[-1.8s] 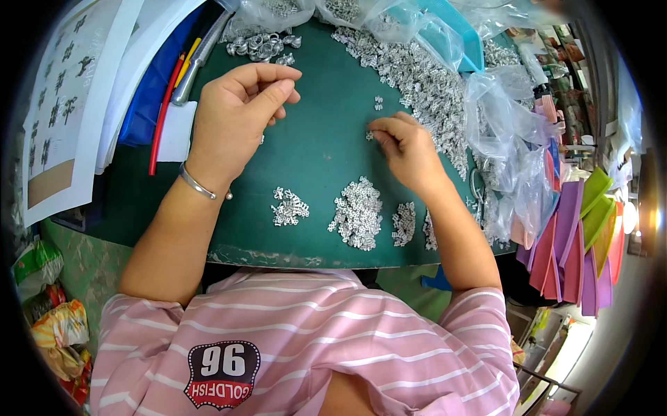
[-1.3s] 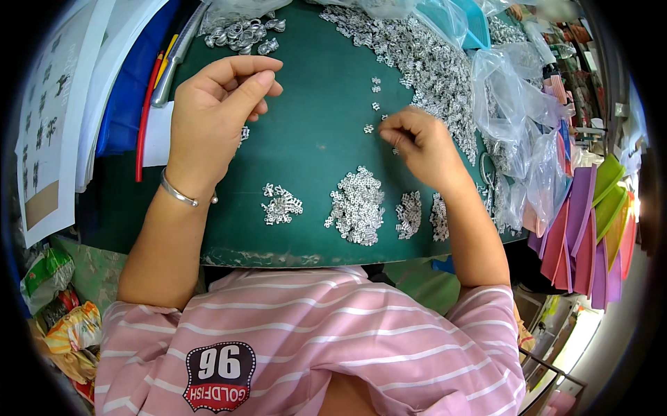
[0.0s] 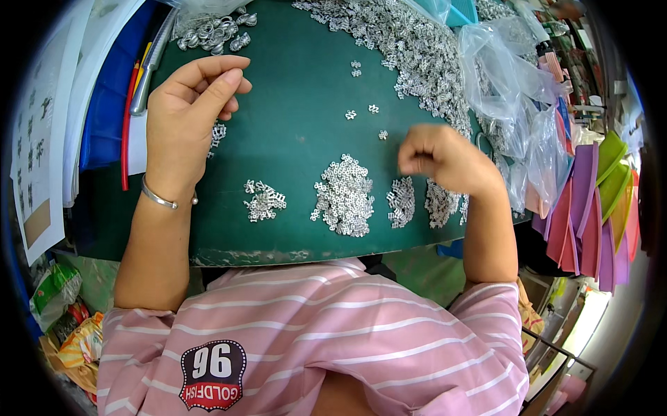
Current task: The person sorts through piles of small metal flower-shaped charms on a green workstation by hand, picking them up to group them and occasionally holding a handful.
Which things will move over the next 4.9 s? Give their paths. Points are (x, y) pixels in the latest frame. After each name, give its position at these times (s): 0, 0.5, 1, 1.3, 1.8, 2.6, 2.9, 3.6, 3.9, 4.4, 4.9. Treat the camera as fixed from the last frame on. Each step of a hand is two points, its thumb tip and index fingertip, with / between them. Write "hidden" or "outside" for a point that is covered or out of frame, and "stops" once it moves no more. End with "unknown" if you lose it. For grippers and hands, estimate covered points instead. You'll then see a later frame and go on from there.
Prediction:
large bunch of silver flower charms: (344, 196) (344, 196) (344, 196) (344, 196) (344, 196) (344, 196) (344, 196) (344, 196) (344, 196) (344, 196) (327, 182)
single silver charm: (350, 114) (350, 114) (350, 114) (350, 114) (350, 114) (350, 114) (350, 114) (465, 154) hidden hidden hidden
single silver charm: (382, 135) (382, 135) (382, 135) (382, 135) (382, 135) (458, 161) hidden hidden hidden hidden hidden
single silver charm: (373, 108) (375, 113) (439, 137) hidden hidden hidden hidden hidden hidden hidden hidden
left hand: (236, 74)/(244, 62) (234, 73)/(239, 62) (226, 77)/(233, 64) (208, 78)/(216, 63) (219, 79)/(227, 64) (217, 78)/(225, 61) (229, 78)/(236, 64) (219, 80)/(226, 63) (204, 80)/(214, 64) (224, 76)/(231, 61) (242, 74)/(247, 61)
right hand: (407, 166)/(404, 163) (383, 111)/(380, 102) (466, 129)/(439, 122) (496, 177)/(495, 165) (495, 197)/(497, 190) (458, 162)/(459, 159) (450, 165)/(450, 160) (468, 152)/(468, 150) (491, 196)/(491, 193) (428, 186)/(431, 176) (314, 205)/(315, 180)

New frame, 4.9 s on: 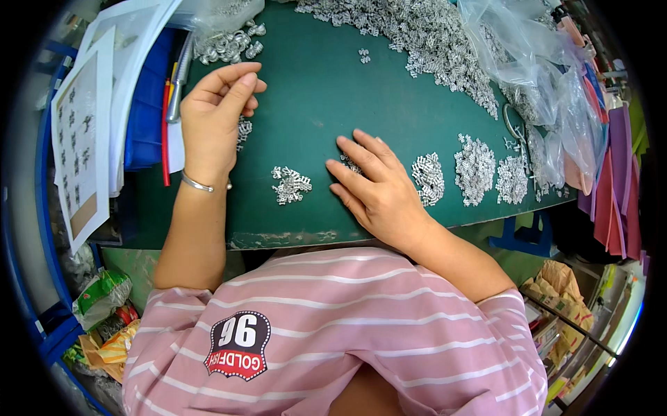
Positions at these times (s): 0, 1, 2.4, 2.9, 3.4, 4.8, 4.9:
large bunch of silver flower charms: (352, 166) hidden (342, 155) (341, 148) (340, 146) (385, 106) (387, 107)
left hand: (253, 76)/(256, 66) (317, 133)/(330, 121) (328, 115)/(354, 102) (329, 107)/(351, 94) (327, 109)/(348, 96) (368, 27)/(386, 34) (374, 34)/(387, 25)
right hand: (339, 188)/(336, 163) (333, 160)/(348, 164) (451, 64)/(424, 111) (426, 66)/(394, 58) (416, 79)/(393, 44) (395, 90)/(375, 72) (394, 84)/(370, 63)

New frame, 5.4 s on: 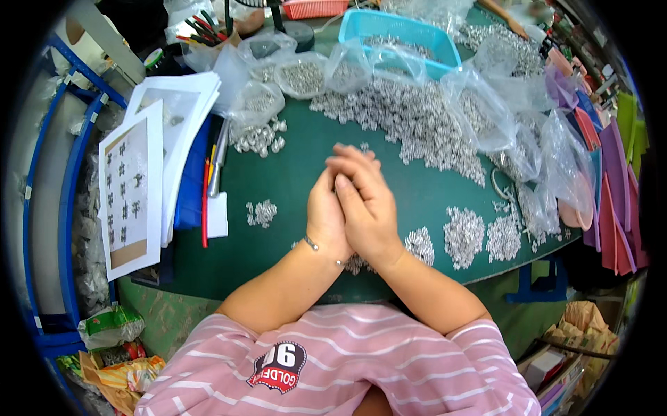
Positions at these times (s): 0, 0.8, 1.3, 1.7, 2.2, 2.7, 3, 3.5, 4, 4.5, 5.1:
large bunch of silver flower charms: (362, 127) (337, 56) hidden hidden hidden hidden hidden hidden hidden hidden hidden
handful of silver flower charms: hidden (368, 248) (368, 248) (368, 248) (351, 248) (358, 244) (364, 242) (374, 238) (334, 266) (333, 245) (322, 49)
left hand: (340, 158)/(365, 150) (321, 41)/(333, 43) (347, 36)/(355, 35) (348, 53)/(357, 48) (351, 323)/(365, 326) (344, 285)/(361, 287) (327, 272)/(346, 265) (338, 222)/(350, 222) (331, 226)/(360, 213) (328, 213)/(341, 220) (305, 26)/(319, 33)
right hand: (345, 181)/(334, 162) (373, 85)/(368, 79) (382, 76)/(378, 71) (421, 208)/(413, 190) (342, 249)/(351, 220) (342, 252)/(354, 258) (343, 244)/(358, 252) (395, 186)/(382, 209) (331, 230)/(322, 220) (359, 245)/(354, 231) (350, 259)/(352, 250)

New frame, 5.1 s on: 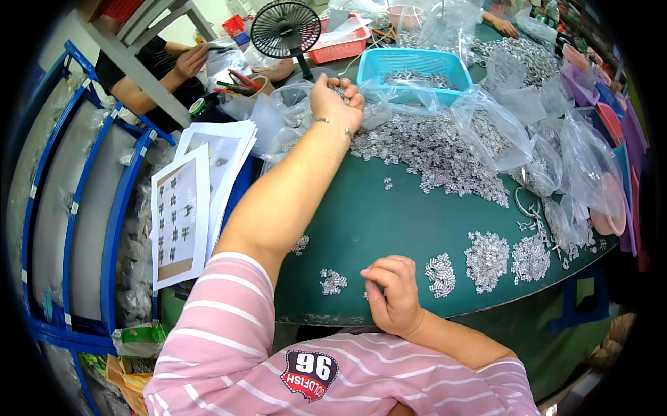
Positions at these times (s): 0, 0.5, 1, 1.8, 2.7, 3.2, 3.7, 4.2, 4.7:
handful of silver flower charms: (340, 95) (350, 86) hidden hidden hidden hidden hidden hidden hidden
few silver flower charms: hidden hidden hidden (395, 287) (368, 311) (358, 331) (359, 332) (354, 197) (344, 81)
left hand: (323, 76)/(334, 81) (332, 61)/(350, 67) (347, 61)/(362, 62) (334, 69)/(342, 64) (369, 312)/(388, 315) (367, 315)/(384, 316) (367, 314)/(382, 319) (302, 215)/(314, 213) (339, 69)/(345, 63)
right hand: (368, 283)/(367, 274) (367, 286)/(363, 280) (366, 290)/(364, 278) (422, 245)/(424, 230) (377, 331)/(364, 325) (378, 346)/(360, 339) (378, 346)/(366, 337) (406, 309)/(399, 303) (403, 317)/(399, 312)

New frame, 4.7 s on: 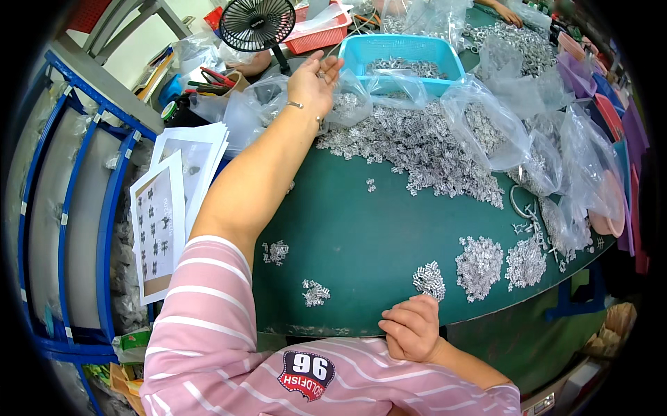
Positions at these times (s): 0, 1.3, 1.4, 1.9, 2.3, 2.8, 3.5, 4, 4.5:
small bunch of silver charms: (315, 293) hidden hidden (315, 344) (288, 261) hidden hidden hidden hidden
left hand: (315, 60)/(322, 53) (315, 318)/(332, 317) (315, 318)/(331, 317) (312, 332)/(325, 335) (276, 239)/(279, 247) (224, 107)/(243, 114) (324, 267)/(321, 263) (250, 138)/(253, 130) (405, 275)/(409, 271)
right hand: (390, 327)/(385, 323) (319, 348)/(301, 339) (319, 352)/(301, 344) (326, 346)/(308, 340) (390, 300)/(376, 299) (394, 309)/(383, 308) unknown

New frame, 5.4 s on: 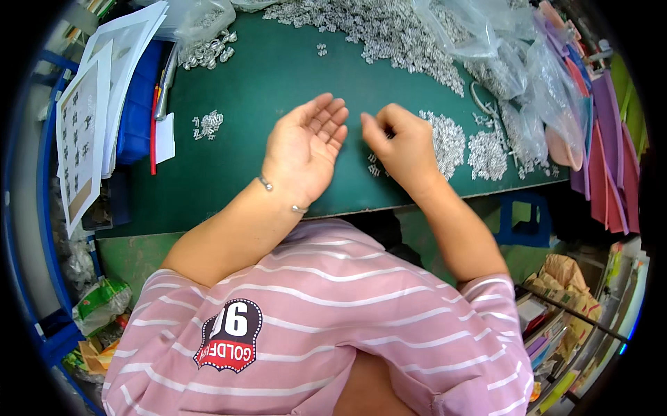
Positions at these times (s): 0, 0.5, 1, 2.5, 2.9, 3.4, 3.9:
bunch of ridged silver charms: (388, 133) (412, 94) (406, 98) (354, 124) (354, 174) (339, 179) (374, 238)
left hand: (312, 101)/(330, 97) (347, 95)/(379, 87) (347, 87)/(382, 78) (342, 94)/(360, 89) (358, 133)/(372, 138) (344, 141)/(357, 147) (392, 210)/(404, 225)
right hand: (368, 119)/(384, 134) (430, 52)/(409, 79) (462, 23)/(435, 74) (412, 55)/(403, 34) (375, 65)/(369, 60) (380, 66)/(378, 63) (429, 160)/(417, 144)

